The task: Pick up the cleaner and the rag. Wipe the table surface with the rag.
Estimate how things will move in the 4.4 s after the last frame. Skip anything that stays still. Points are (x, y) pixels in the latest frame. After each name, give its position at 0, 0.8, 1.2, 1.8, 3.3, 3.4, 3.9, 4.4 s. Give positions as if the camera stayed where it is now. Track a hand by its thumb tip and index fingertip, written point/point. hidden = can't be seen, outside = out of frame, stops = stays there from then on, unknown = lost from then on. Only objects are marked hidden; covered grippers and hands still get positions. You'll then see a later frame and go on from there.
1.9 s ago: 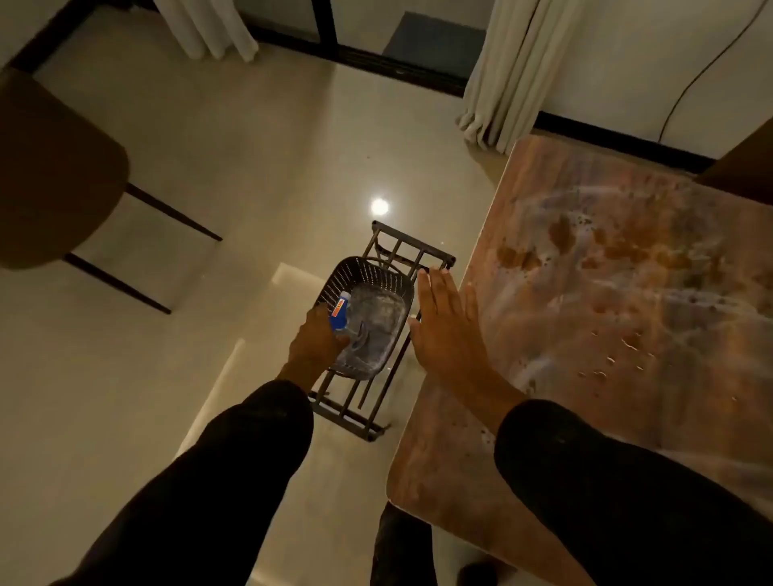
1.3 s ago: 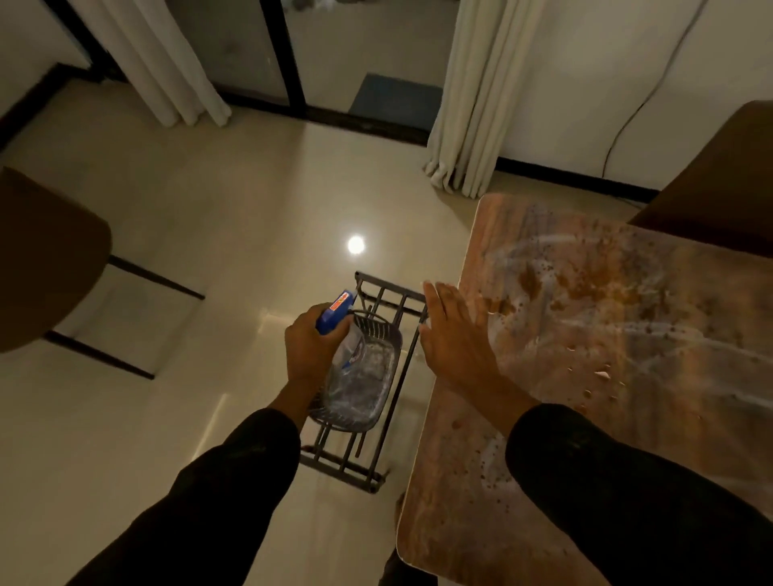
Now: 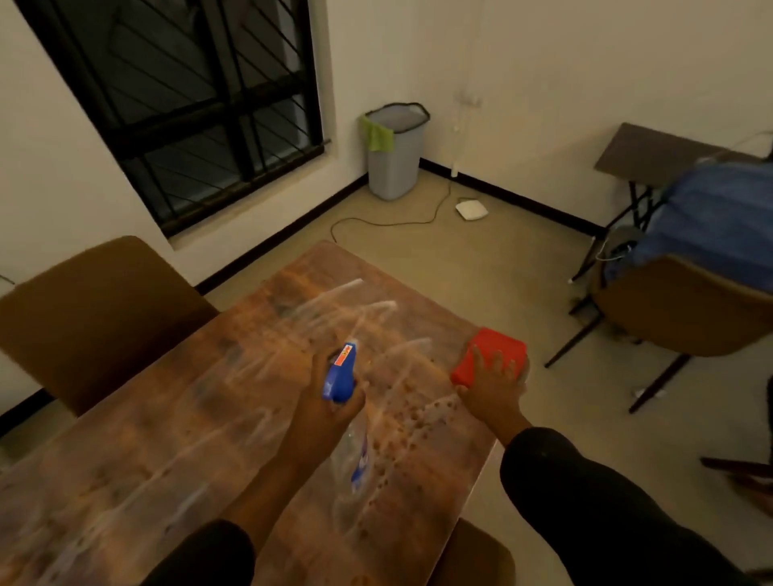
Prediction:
clear spray bottle with blue head: (347, 419) (169, 480) outside outside outside outside outside outside
red rag: (489, 360) (251, 376) outside outside outside outside outside outside
left hand: (361, 391)/(350, 360) (187, 435)/(179, 431) outside outside outside outside outside outside
right hand: (458, 387)/(475, 350) (266, 400)/(277, 358) (47, 488)/(70, 461) outside outside outside outside outside

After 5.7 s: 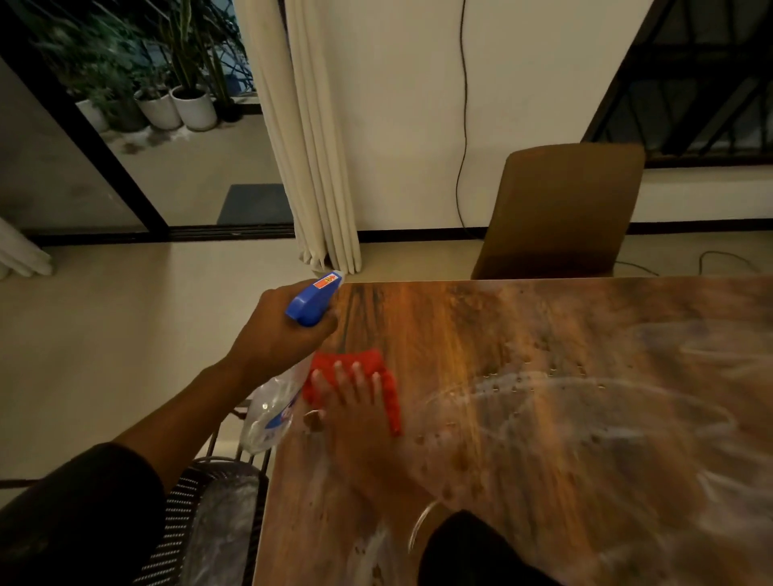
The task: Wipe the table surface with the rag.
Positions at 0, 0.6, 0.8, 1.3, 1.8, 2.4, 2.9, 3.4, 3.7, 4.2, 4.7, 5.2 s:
clear spray bottle with blue head: (287, 365) (249, 454) (200, 466) (178, 474) (210, 397) (342, 374) (428, 359) (486, 329) (483, 327) (470, 322) (461, 310) (531, 323)
red rag: (353, 388) (355, 430) (436, 415) (315, 339) (403, 434) (481, 428) (506, 400) (509, 360) (633, 328) (590, 294) (494, 292) (558, 337)
left hand: (333, 311)/(325, 314) (295, 393)/(282, 394) (242, 419)/(234, 398) (215, 416)/(207, 411) (241, 356)/(234, 343) (370, 325)/(360, 311) (459, 314)/(452, 305) (508, 291)/(499, 281) (499, 284)/(497, 276) (502, 299)/(485, 284) (486, 292)/(488, 270) (561, 311)/(559, 289)
right hand: (320, 405)/(328, 369) (323, 454)/(328, 411) (416, 423)/(424, 385) (292, 345)/(293, 314) (392, 462)/(392, 419) (479, 454)/(469, 419) (493, 422)/(485, 382) (489, 380)/(483, 346) (607, 327)/(619, 302) (572, 305)/(578, 278) (484, 307)/(479, 279) (535, 354)/(529, 319)

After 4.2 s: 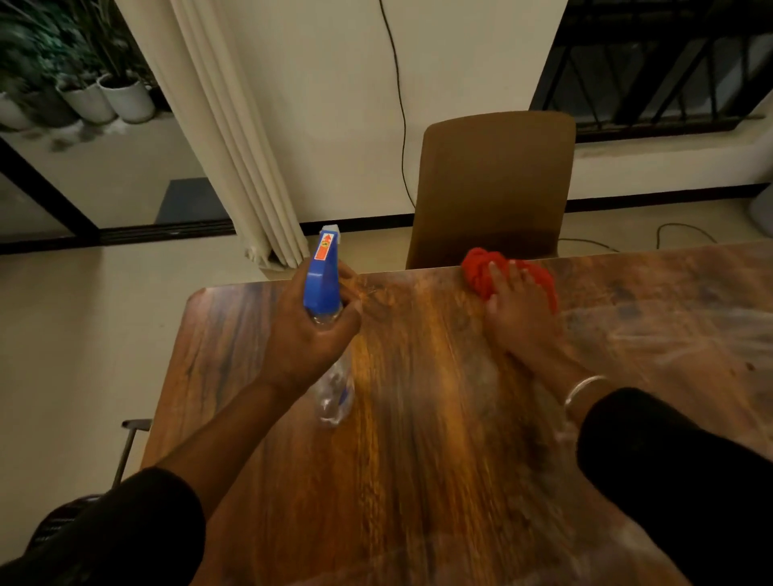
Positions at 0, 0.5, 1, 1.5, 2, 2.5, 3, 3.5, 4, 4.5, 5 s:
clear spray bottle with blue head: (329, 330) (311, 317) (400, 327) (497, 353) (510, 344) (575, 322) (592, 335) (633, 382) (718, 402) outside (753, 334)
red rag: (511, 282) (404, 286) (474, 333) (543, 443) (569, 350) (538, 286) (582, 348) (604, 454) outside outside (699, 371)
left hand: (362, 300)/(351, 282) (347, 293)/(343, 265) (438, 310)/(434, 284) (552, 333)/(535, 295) (559, 326)/(537, 291) (595, 303)/(616, 276) (626, 314)/(630, 284) (683, 362)/(701, 327) outside outside outside
right hand: (491, 295)/(499, 264) (392, 303)/(388, 271) (448, 354)/(442, 314) (520, 480)/(509, 427) (553, 368)/(540, 328) (521, 300)/(508, 271) (570, 376)/(553, 336) (587, 492)/(577, 434) outside outside (685, 401)/(662, 358)

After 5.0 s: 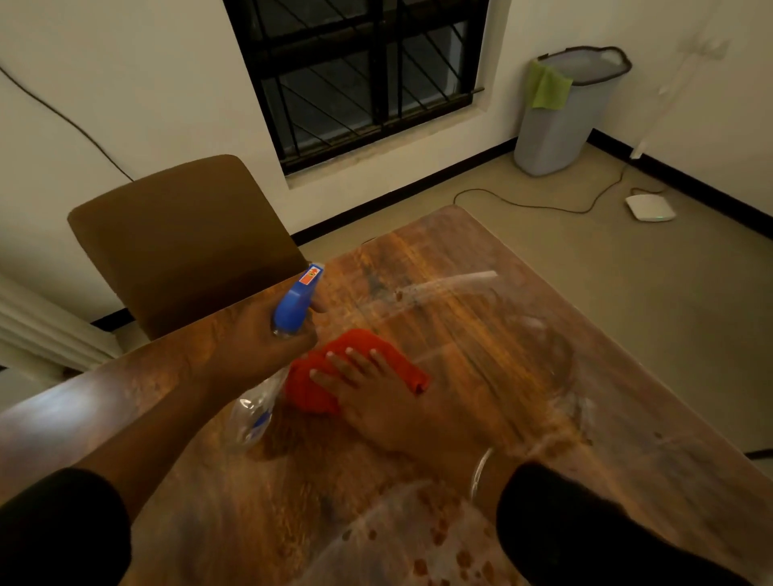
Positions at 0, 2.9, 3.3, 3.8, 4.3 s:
clear spray bottle with blue head: (277, 356) (286, 311) (302, 323) (361, 335) (360, 327)
red rag: (351, 371) (334, 260) (433, 250) (514, 289) (503, 261)
left hand: (317, 328)/(320, 314) (327, 292)/(321, 275) (343, 305)/(340, 273) (399, 309)/(402, 292) (399, 302)/(398, 285)
right hand: (342, 406)/(317, 373) (332, 277)/(324, 257) (419, 268)/(418, 241) (499, 312)/(503, 283) (485, 259)/(496, 234)

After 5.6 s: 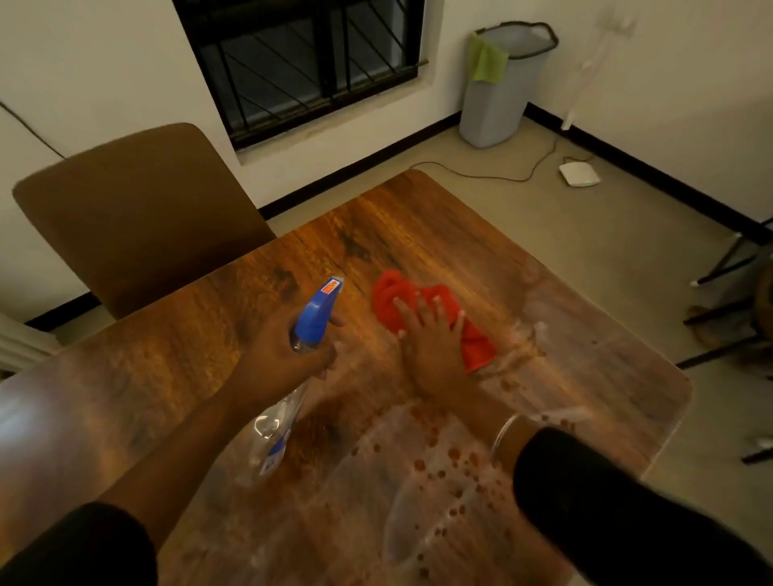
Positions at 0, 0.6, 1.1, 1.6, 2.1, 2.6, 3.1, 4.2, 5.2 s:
clear spray bottle with blue head: (296, 378) (307, 416) (402, 358) (457, 398) (482, 495) (447, 486) (476, 422) (508, 349) (492, 399)
red rag: (430, 319) (497, 315) (543, 253) (638, 332) (662, 383) (574, 433) (633, 350) (583, 305) (540, 513)
left hand: (339, 346)/(340, 320) (354, 380)/(361, 357) (445, 339)/(455, 319) (511, 389)/(514, 368) (545, 490)/(538, 473) (507, 475)/(511, 457) (526, 413)/(530, 394) (546, 335)/(556, 323) (529, 385)/(550, 370)
right hand: (401, 332)/(400, 301) (467, 325)/(469, 293) (526, 252)/(536, 231) (619, 335)/(622, 309) (641, 403)/(650, 372) (537, 442)/(542, 404) (602, 335)/(609, 309) (562, 310)/(561, 280) (549, 560)/(522, 515)

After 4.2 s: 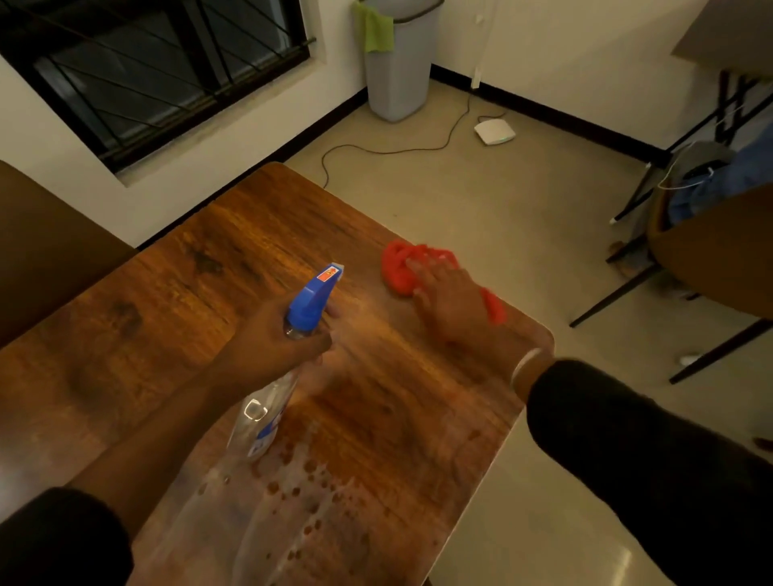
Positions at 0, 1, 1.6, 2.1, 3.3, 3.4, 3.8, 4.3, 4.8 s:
clear spray bottle with blue head: (285, 361) (274, 420) (100, 534) outside outside outside outside (239, 532) (244, 456)
red rag: (437, 279) (397, 510) (303, 492) (184, 583) outside outside (354, 533) (488, 371) (493, 354)
left hand: (336, 335)/(337, 321) (326, 392)/(330, 376) (180, 486)/(179, 477) (66, 579)/outside outside/(189, 572) outside/(204, 561) (224, 585)/(233, 549) (304, 495)/(310, 469) (312, 425)/(316, 397)
right hand: (416, 288)/(414, 257) (406, 556)/(376, 517) (296, 521)/(274, 484) outside outside outside (355, 559)/(336, 505) (486, 376)/(478, 344) (489, 366)/(482, 331)

